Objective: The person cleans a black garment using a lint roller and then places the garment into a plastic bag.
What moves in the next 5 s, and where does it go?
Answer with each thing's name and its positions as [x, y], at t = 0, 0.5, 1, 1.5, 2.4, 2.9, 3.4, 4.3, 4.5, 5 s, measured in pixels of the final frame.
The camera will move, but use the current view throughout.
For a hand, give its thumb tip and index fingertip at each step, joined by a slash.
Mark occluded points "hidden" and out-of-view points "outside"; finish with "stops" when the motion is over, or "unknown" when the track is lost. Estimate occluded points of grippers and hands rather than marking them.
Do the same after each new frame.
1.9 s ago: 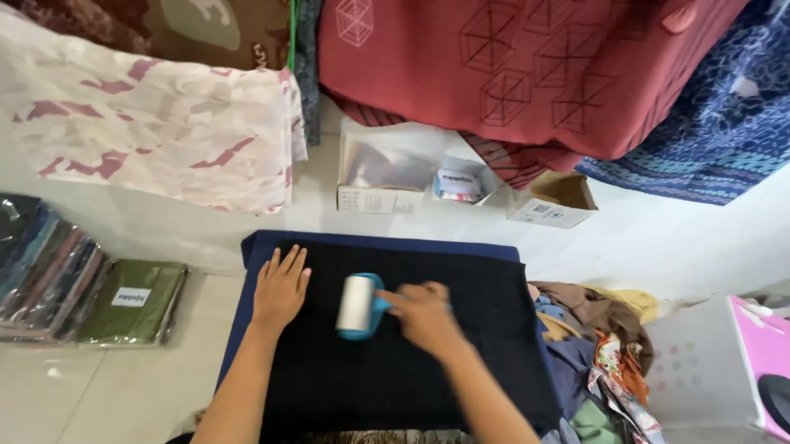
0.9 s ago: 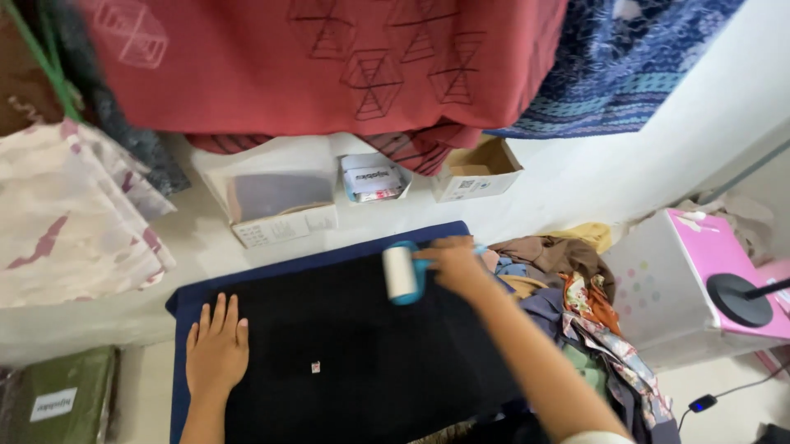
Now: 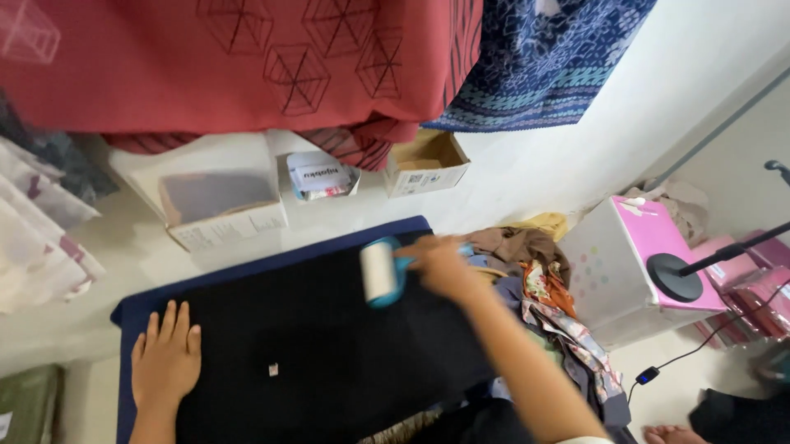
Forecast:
blue and white lint roller: [389, 269] [435, 274] [462, 174] [445, 171] stops
black garment: [323, 348] [323, 348] [323, 348] [323, 348] [323, 348] [314, 343] [308, 333] [295, 314] [299, 312] [300, 320]
left hand: [196, 330]/[181, 307] [194, 330]/[180, 306] [189, 327]/[170, 302] [190, 387]/[160, 355] outside outside [145, 434]/outside [142, 324]/[122, 335] stops
right hand: [428, 270]/[399, 255] [467, 276]/[441, 258] [492, 206]/[492, 180] [452, 231]/[462, 212] [479, 387]/[458, 364] [475, 333]/[473, 334] [475, 316]/[473, 317] [423, 234]/[429, 229] [426, 237]/[428, 228] [425, 247]/[426, 242]

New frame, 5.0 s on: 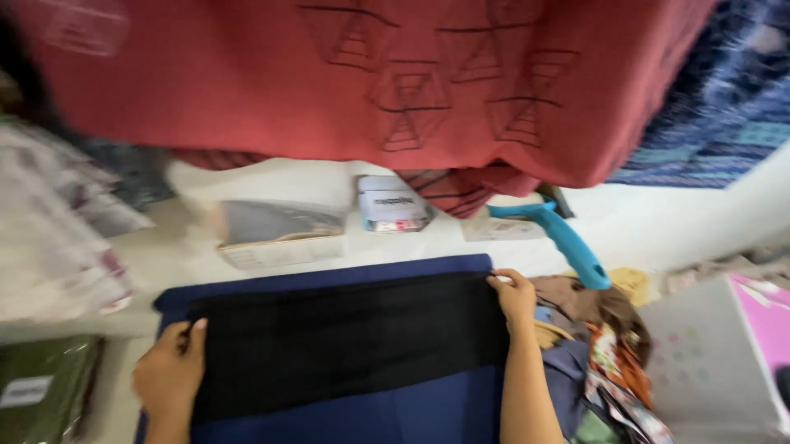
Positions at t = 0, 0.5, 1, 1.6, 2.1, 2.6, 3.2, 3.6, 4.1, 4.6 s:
black garment: [348, 340] [358, 344] [357, 342] [356, 349] [342, 430] [357, 387] stops
left hand: [198, 325]/[182, 331] [191, 328]/[184, 327] [200, 322]/[185, 286] [125, 368]/[128, 354] outside [188, 375]/[185, 373] [361, 399]/[354, 364] [377, 381]/[365, 343] [271, 404]/[256, 364] [147, 443]/[135, 409]
right hand: [492, 281]/[493, 275] [497, 291]/[500, 289] [495, 290]/[496, 286] [537, 294]/[539, 279] [613, 358]/[617, 345] [508, 305]/[506, 298] [390, 393]/[382, 359] [435, 363]/[437, 329] [476, 350]/[483, 317] [626, 251]/[605, 259]

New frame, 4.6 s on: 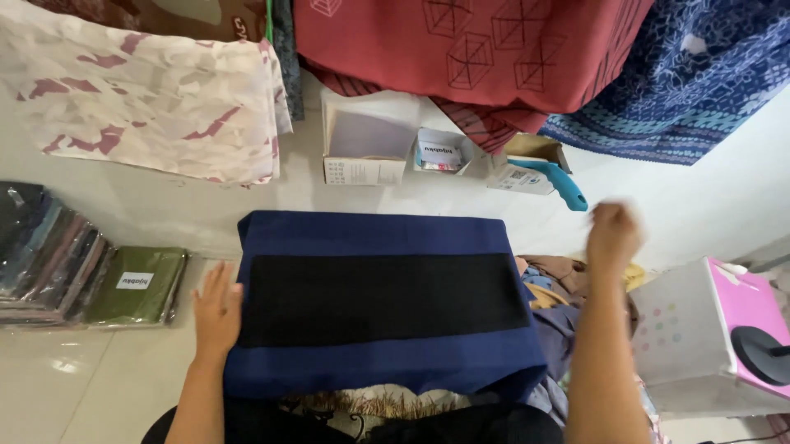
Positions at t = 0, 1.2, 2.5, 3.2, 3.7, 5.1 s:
blue and white lint roller: [552, 173] [291, 312] [426, 258] [399, 256] [470, 258] [453, 296]
left hand: [240, 287]/[233, 264] [197, 299]/[214, 292] [297, 283]/[294, 259] [291, 286]/[284, 260] [295, 281]/[284, 254] [334, 293]/[325, 267]
right hand: [613, 204]/[597, 212] [313, 311]/[303, 306] [450, 261]/[436, 252] [431, 266]/[409, 245] [514, 276]/[482, 250] [488, 306]/[459, 285]

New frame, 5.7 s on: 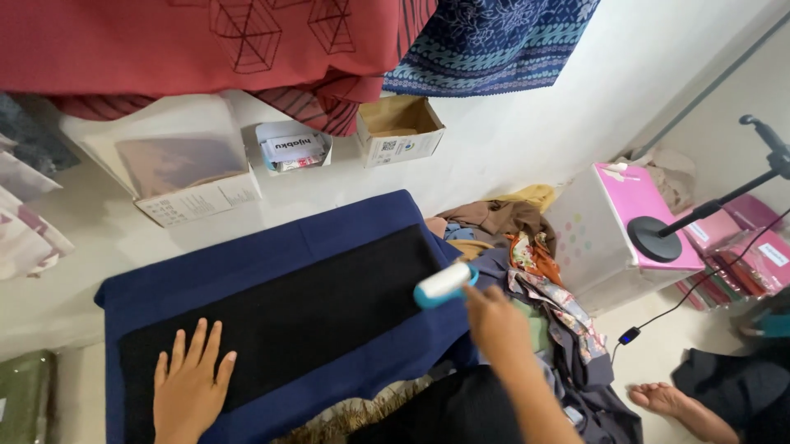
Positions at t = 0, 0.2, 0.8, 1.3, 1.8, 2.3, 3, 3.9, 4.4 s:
blue and white lint roller: [448, 285] [432, 278] [443, 281] [422, 243] [451, 133] [407, 150] stops
black garment: [290, 323] [290, 323] [290, 323] [290, 323] [290, 323] [290, 323] [304, 338] [293, 330] [295, 331]
left hand: [232, 359]/[214, 329] [232, 358]/[213, 330] [236, 359]/[216, 328] [234, 359]/[216, 329] [233, 360]/[215, 331] [201, 356]/[189, 330] [142, 355]/[138, 345] outside/[125, 441] outside
right hand: [471, 305]/[469, 284] [446, 294]/[446, 275] [458, 304]/[456, 284] [433, 256]/[432, 243] [480, 161]/[474, 138] [411, 164]/[406, 156] [407, 259]/[408, 252] [457, 305]/[442, 298] [456, 312]/[444, 303]

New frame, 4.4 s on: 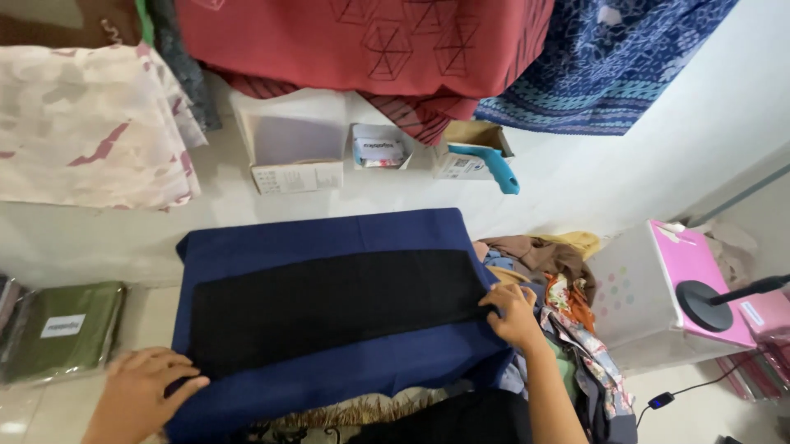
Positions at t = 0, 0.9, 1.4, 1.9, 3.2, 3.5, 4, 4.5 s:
blue and white lint roller: [490, 157] [490, 157] [490, 157] [490, 157] [276, 315] [422, 283] [320, 282] [448, 262]
left hand: [203, 384]/[193, 377] [219, 280]/[207, 272] [289, 306]/[280, 277] [253, 308]/[237, 281] [227, 312]/[230, 285] [235, 311]/[234, 285] [233, 311]/[227, 284] [240, 309]/[232, 281]
right hand: [493, 320]/[482, 309] [467, 256]/[483, 248] [411, 277]/[418, 251] [548, 213]/[533, 213] [324, 310]/[290, 306] [470, 300]/[441, 277] [348, 278]/[330, 268] [487, 269]/[458, 251]

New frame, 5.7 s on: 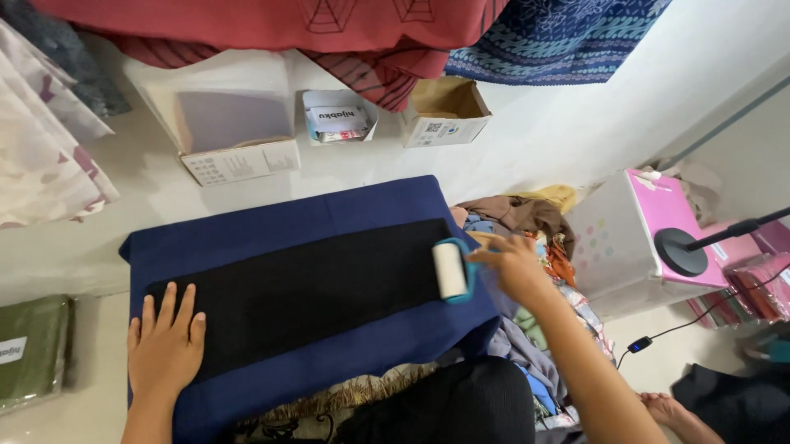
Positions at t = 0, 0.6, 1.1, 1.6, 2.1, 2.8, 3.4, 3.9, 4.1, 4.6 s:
blue and white lint roller: [459, 268] [423, 237] [464, 257] [475, 277] [463, 94] [469, 126] stops
black garment: [311, 292] [311, 292] [311, 292] [311, 292] [311, 292] [311, 292] [311, 292] [318, 298] [337, 288] [375, 273]
left hand: [201, 318]/[187, 290] [200, 318]/[187, 291] [203, 317]/[190, 289] [202, 317]/[187, 290] [200, 315]/[184, 285] [184, 317]/[160, 294] [174, 336]/[155, 355] [174, 323]/[165, 310] [222, 297]/[208, 272] [420, 254]/[396, 230]
right hand: [499, 265]/[469, 257] [458, 243]/[436, 227] [506, 266]/[485, 247] [516, 287]/[490, 272] [495, 125]/[494, 96] [413, 256]/[418, 231] [418, 266]/[428, 242] [423, 263]/[431, 240] [423, 260]/[431, 237] [419, 259]/[428, 234]

